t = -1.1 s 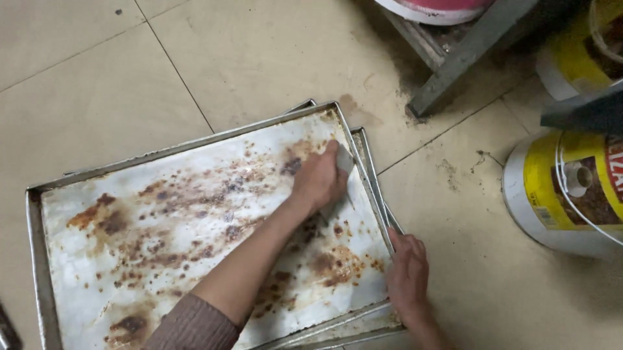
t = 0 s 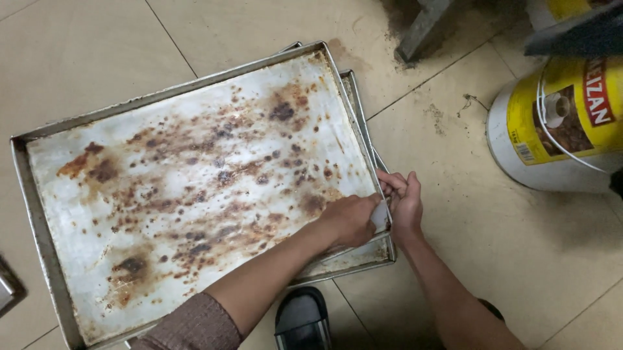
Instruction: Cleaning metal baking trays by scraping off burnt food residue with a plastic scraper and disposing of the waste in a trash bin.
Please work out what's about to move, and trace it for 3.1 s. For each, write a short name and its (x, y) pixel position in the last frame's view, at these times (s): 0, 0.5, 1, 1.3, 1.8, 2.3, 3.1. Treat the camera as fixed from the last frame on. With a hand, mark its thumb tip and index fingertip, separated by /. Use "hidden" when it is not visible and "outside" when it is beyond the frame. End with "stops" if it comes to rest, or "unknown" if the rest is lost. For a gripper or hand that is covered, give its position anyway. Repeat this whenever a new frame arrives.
white plastic scraper: (379, 216) (355, 219) outside outside outside (35, 253) (48, 299)
stained metal baking tray: (202, 190) (202, 190) (202, 190) (202, 190) (202, 190) (202, 190) (213, 180)
left hand: (373, 226)/(377, 208) (354, 206)/(369, 185) outside outside (611, 66)/outside (10, 248)/(21, 253) (20, 304)/(25, 302)
right hand: (413, 174)/(375, 170) (460, 176)/(413, 165) (490, 186)/(452, 163) (480, 182)/(441, 159) (457, 171)/(423, 156) (398, 164)/(397, 161) (357, 122)/(362, 127)

